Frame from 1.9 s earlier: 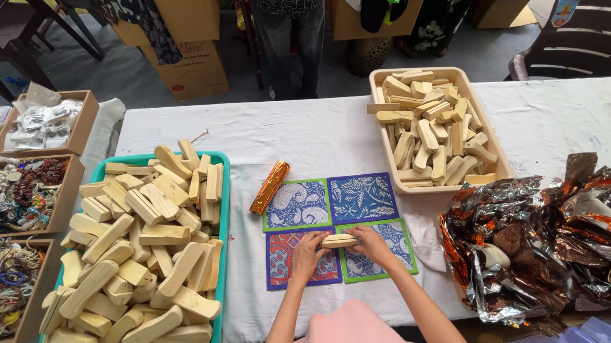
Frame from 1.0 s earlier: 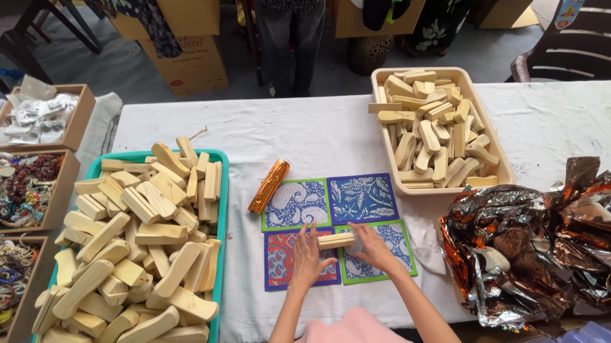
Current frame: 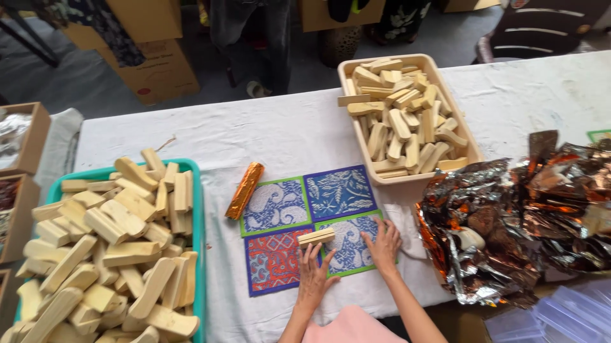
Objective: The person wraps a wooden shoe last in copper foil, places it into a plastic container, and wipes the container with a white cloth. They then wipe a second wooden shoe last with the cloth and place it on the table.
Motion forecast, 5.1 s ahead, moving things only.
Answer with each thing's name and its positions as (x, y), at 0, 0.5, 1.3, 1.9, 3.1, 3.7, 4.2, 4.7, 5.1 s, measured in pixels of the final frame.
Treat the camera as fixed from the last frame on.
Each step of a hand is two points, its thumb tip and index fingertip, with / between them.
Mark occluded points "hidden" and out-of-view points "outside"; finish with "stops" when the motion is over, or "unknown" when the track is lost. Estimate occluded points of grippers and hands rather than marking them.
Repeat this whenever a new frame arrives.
small stack of pale wooden pieces: (316, 237) (316, 237) (316, 237) (316, 237) (316, 237) (316, 237) (328, 249) (346, 232) (329, 231)
copper foil sheet: hidden hidden hidden (480, 214) (389, 254) (354, 252) (272, 219) (297, 232) (319, 218)
smooth white stone: (470, 239) (470, 239) (489, 239) (514, 237) (486, 247) stops
left hand: (339, 279)/(334, 249) (343, 269)/(347, 262) (484, 223)/(487, 216) (481, 199)/(471, 196) (425, 316)/(415, 300) (336, 275)/(333, 272) (293, 256)/(287, 255) (323, 262)/(325, 248) (351, 269)/(342, 246)
right hand: (362, 234)/(377, 218) (395, 250)/(393, 241) (475, 252)/(479, 226) (488, 246)/(495, 229) (400, 259)/(400, 244) (367, 250)/(364, 242) (344, 256)/(345, 234) (348, 243)/(349, 225) (333, 243)/(335, 227)

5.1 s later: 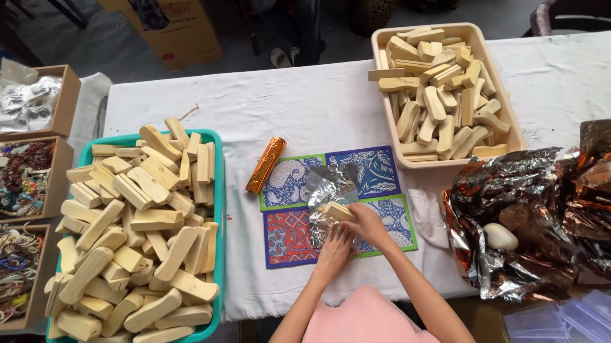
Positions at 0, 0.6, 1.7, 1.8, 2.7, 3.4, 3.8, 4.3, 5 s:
small stack of pale wooden pieces: (341, 212) (335, 227) (336, 227) (336, 227) (338, 227) (338, 226) (338, 225) stops
left hand: (359, 251)/(352, 228) (336, 248)/(334, 240) (330, 242)/(327, 225) (333, 248)/(329, 237) (328, 239)/(326, 223) (334, 238)/(331, 234) (332, 238)/(331, 221) (329, 229)/(329, 222) (335, 240)/(335, 226)
right hand: (343, 225)/(346, 209) (339, 235)/(336, 218) (346, 239)/(341, 217) (346, 239)/(341, 217) (346, 240)/(341, 218) (343, 245)/(339, 215) (347, 239)/(342, 216) (347, 235)/(343, 219) (349, 229)/(344, 218)

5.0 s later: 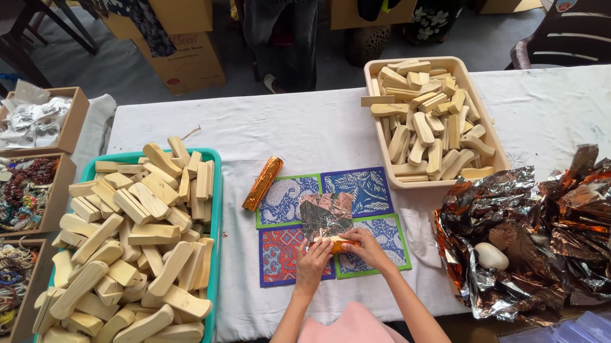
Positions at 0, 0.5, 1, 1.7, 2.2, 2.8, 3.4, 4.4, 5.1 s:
left hand: (330, 256)/(331, 242) (330, 248)/(331, 234) (330, 241)/(329, 224) (326, 234)/(320, 214) (327, 243)/(319, 227) (325, 245)/(317, 234) (329, 254)/(330, 237) (326, 249)/(327, 232) (323, 237)/(317, 228)
right hand: (345, 245)/(339, 234) (336, 251)/(334, 235) (338, 240)/(333, 223) (334, 234)/(331, 217) (339, 243)/(338, 227) (340, 250)/(338, 227) (339, 247)/(340, 229) (344, 248)/(344, 229) (341, 237)/(344, 222)

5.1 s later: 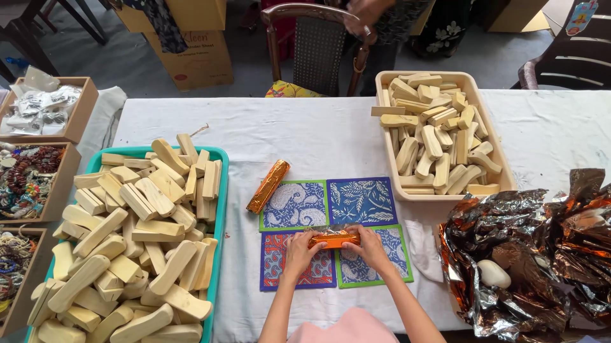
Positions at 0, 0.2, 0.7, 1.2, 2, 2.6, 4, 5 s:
copper foil sheet: (334, 239) (332, 238) (333, 239) (334, 234) (346, 246) (341, 250) (345, 249) (283, 198)
left hand: (326, 245)/(320, 235) (325, 244)/(317, 235) (329, 246)/(332, 232) (335, 246)/(324, 229) (335, 246)/(340, 237) (315, 242)/(317, 232) (328, 252)/(333, 235) (280, 215)/(267, 204)
right hand: (343, 245)/(347, 230) (343, 243)/(350, 231) (343, 241)/(347, 230) (353, 237)/(360, 223) (358, 243)/(347, 240) (347, 249)/(346, 247) (347, 239)/(348, 237) (347, 235)/(350, 225)

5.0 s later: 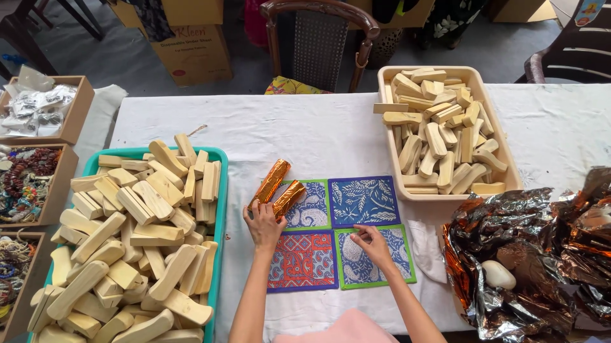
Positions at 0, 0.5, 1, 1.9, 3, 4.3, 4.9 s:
left hand: (283, 216)/(270, 204) (283, 209)/(268, 193) (281, 204)/(268, 197) (276, 210)/(260, 209) (354, 278)/(345, 254) (358, 279)/(356, 261) (358, 279)/(355, 261)
right hand: (351, 236)/(354, 226) (349, 238)/(353, 225) (348, 239)/(353, 225) (348, 240)/(353, 225) (352, 260)/(355, 241) unknown

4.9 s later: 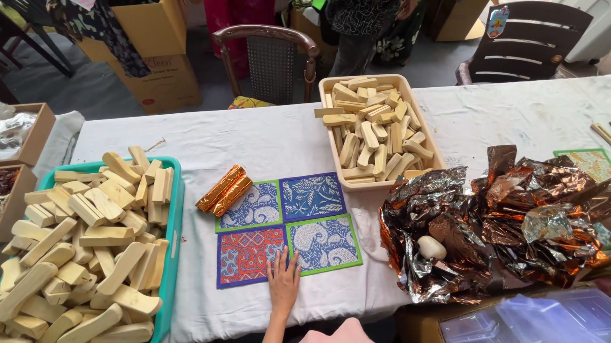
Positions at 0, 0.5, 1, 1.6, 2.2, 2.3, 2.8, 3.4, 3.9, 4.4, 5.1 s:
clear plastic hinged container: hidden (560, 277) (328, 228) (296, 236) (291, 243) (293, 242) (287, 235) (289, 230) stops
small white cloth: (369, 234) (369, 234) (369, 234) (369, 234) (369, 234) (369, 234) (369, 234) (366, 225) (279, 231) (289, 229) (278, 227)
left hand: (300, 267)/(296, 251) (299, 267)/(295, 251) (294, 269)/(287, 254) (269, 253)/(272, 247) (278, 252)/(273, 239) (284, 262)/(279, 238) (287, 252)/(275, 234) (287, 256)/(266, 233) (285, 255)/(260, 232) stops

